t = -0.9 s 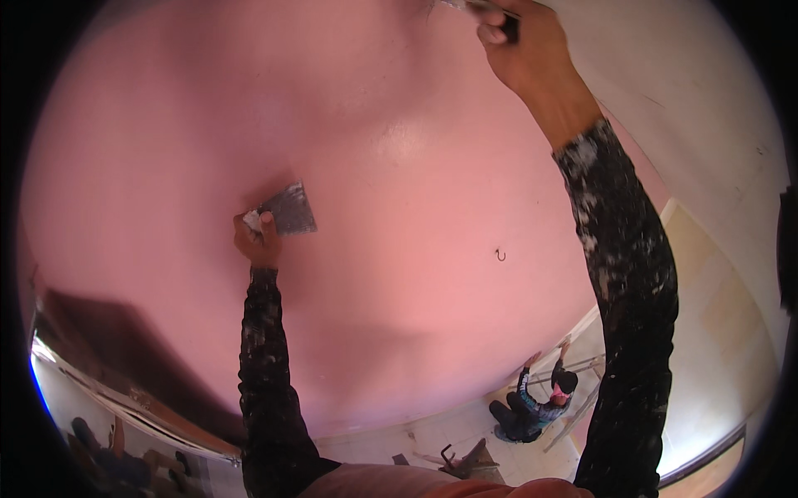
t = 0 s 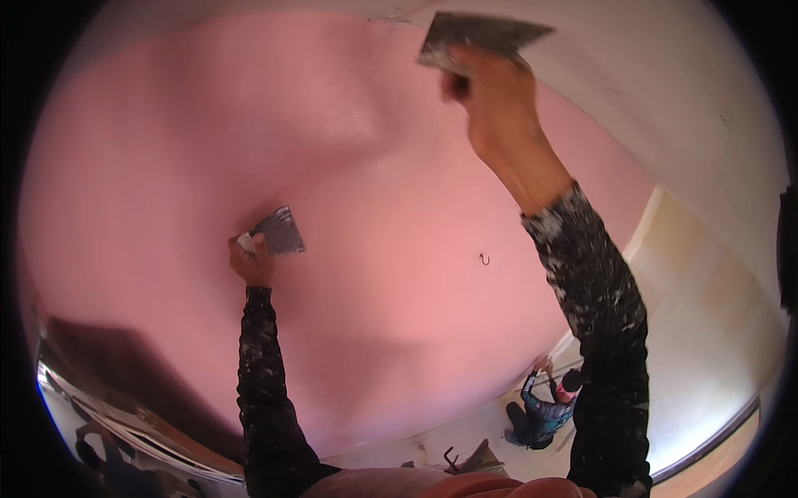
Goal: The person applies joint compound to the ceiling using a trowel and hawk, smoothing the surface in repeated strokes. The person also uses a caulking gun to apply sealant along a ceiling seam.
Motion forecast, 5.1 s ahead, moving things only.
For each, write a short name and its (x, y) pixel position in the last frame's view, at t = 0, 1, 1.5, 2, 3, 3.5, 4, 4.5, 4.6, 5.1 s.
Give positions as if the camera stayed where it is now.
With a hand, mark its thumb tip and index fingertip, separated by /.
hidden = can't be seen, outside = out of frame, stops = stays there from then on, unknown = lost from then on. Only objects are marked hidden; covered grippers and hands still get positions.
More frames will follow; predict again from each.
wide metal putty knife with compound-coated handle: (274, 234) (280, 233) (277, 237) (279, 237) (470, 296) (510, 299) (570, 301) (638, 324) (639, 341) (542, 426)
metal putty knife with dark handle: (474, 40) (479, 7) outside outside (588, 320) (585, 345) (615, 388) (645, 383) (639, 375) hidden
left hand: (259, 235)/(249, 235) (262, 234)/(253, 235) (258, 237)/(250, 234) (259, 237)/(252, 234) (449, 300)/(453, 282) (491, 299)/(502, 284) (561, 297)/(562, 292) (621, 323)/(626, 319) (618, 339)/(627, 329) (549, 413)/(551, 418)
right hand: (458, 45)/(449, 55) (417, 57)/(417, 73) (435, 77)/(437, 92) (421, 131)/(430, 108) (604, 346)/(605, 334) (589, 371)/(595, 342) (623, 403)/(622, 389) (632, 398)/(647, 392) (635, 390)/(649, 384) unknown

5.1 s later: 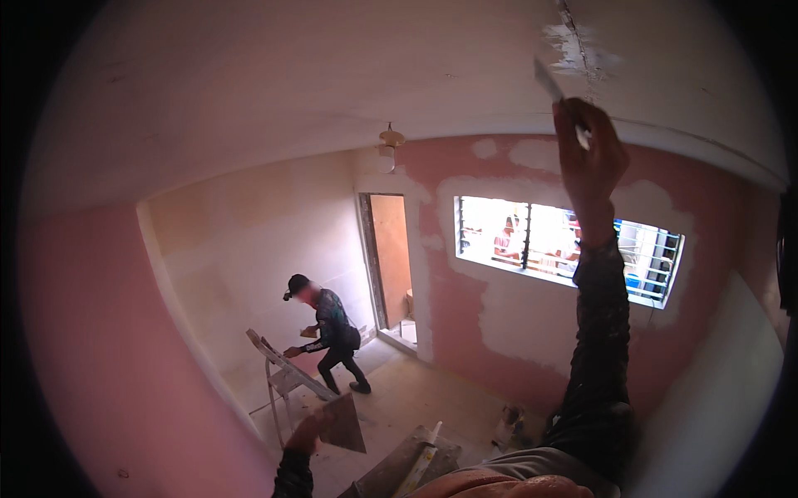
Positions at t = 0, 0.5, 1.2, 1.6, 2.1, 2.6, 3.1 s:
wide metal putty knife with compound-coated handle: (340, 423) (366, 416) (497, 403) (502, 384) (483, 392) (483, 394) (494, 384)
metal putty knife with dark handle: (551, 85) (677, 104) (703, 84) (682, 55) (677, 46) (673, 41) (660, 22)
left hand: (324, 416)/(329, 413) (355, 422)/(352, 411) (493, 411)/(491, 400) (493, 380)/(496, 381) (477, 408)/(478, 389) (473, 410)/(473, 393) (483, 403)/(488, 387)
right hand: (558, 109)/(566, 105) (677, 114)/(686, 116) (701, 88)/(706, 91) (685, 56)/(690, 57) (675, 48)/(682, 48) (671, 45)/(680, 48) (665, 30)/(672, 32)

